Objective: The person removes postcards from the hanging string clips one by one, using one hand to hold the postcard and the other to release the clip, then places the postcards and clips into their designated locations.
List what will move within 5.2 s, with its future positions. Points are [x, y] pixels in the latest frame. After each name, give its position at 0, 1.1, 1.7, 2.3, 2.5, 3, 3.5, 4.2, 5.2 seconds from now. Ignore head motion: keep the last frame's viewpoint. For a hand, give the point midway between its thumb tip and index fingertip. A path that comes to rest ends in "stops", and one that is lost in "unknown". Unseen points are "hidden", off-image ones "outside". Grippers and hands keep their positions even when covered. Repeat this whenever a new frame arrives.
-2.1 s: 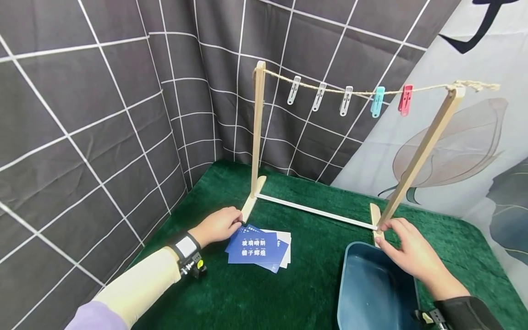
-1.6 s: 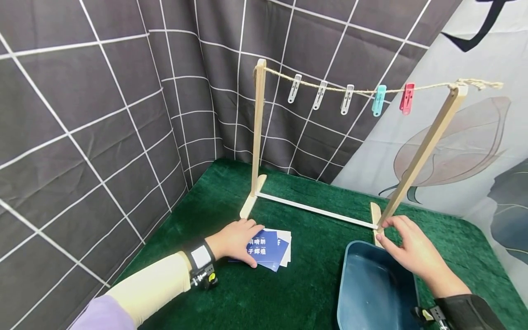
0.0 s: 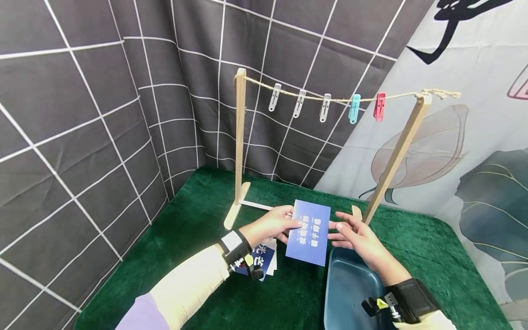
blue postcard with two lines of white characters: [309, 233] [335, 249] [340, 279] [335, 289] [332, 288] [330, 292] stops
blue postcard with four large white characters: [257, 261] [257, 261] [257, 261] [257, 261] [257, 261] [257, 261] [239, 251] [243, 243] [294, 248]
left hand: [306, 222] [270, 223] [249, 228] [245, 233] [245, 234] [250, 239] [252, 253] [257, 235] [296, 236]
right hand: [341, 219] [357, 237] [366, 263] [365, 278] [366, 279] [364, 276] [362, 275] [364, 266] [337, 223]

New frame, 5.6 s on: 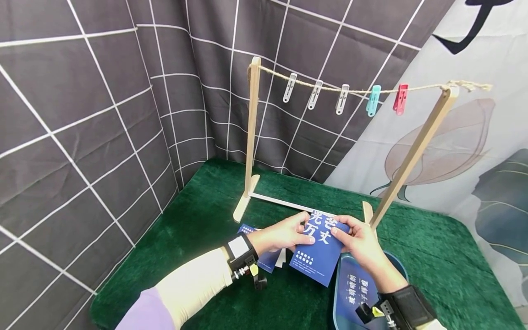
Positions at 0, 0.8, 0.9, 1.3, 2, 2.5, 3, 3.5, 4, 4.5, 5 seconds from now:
blue postcard with four large white characters: [318, 247] [363, 269] [364, 275] [363, 288] [358, 281] stops
blue postcard with small white text: [262, 256] [262, 256] [262, 256] [262, 256] [262, 256] [259, 243] [257, 241] [271, 234] [299, 229] [317, 240] [333, 236]
left hand: [317, 235] [264, 232] [263, 231] [261, 228] [264, 241] [264, 244] [264, 242] [268, 223] [293, 221] [309, 231] [295, 224]
right hand: [336, 226] [375, 249] [376, 254] [372, 269] [371, 271] [373, 266] [373, 267] [366, 255] [348, 220] [332, 225] [352, 222]

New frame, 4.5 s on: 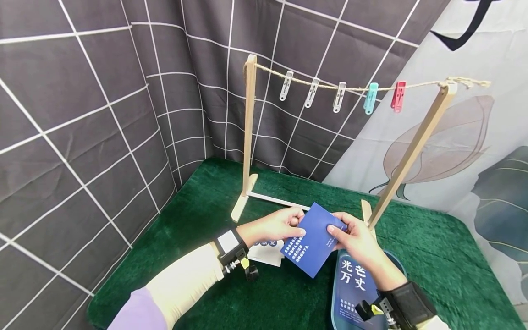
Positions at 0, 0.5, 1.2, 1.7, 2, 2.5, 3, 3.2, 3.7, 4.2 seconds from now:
blue postcard with small white text: [314, 240] [330, 235] [358, 289] [354, 293] [355, 291] [352, 295] stops
white postcard with four blue circles: [262, 249] [262, 249] [262, 249] [262, 249] [262, 249] [262, 249] [259, 236] [261, 235] [291, 239] [311, 248]
left hand: [307, 230] [292, 224] [264, 231] [264, 232] [264, 232] [267, 236] [267, 233] [271, 224] [294, 224] [309, 231]
right hand: [331, 224] [351, 221] [374, 273] [370, 276] [371, 272] [372, 261] [375, 253] [371, 248] [341, 230] [334, 233]

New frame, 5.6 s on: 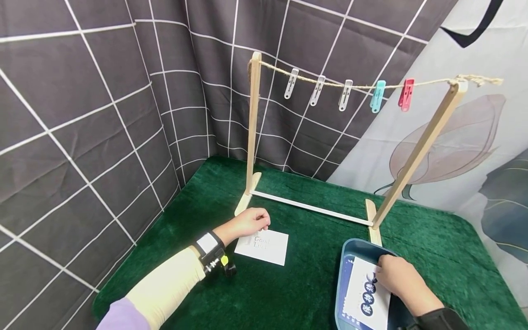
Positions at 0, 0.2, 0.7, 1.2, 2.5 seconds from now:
white postcard with faint gray lettering: [262, 246] [262, 246] [262, 246] [264, 247] [341, 268]
left hand: [272, 223] [272, 223] [274, 227] [278, 245] [330, 246]
right hand: [384, 275] [382, 275] [383, 266] [387, 263] [355, 251]

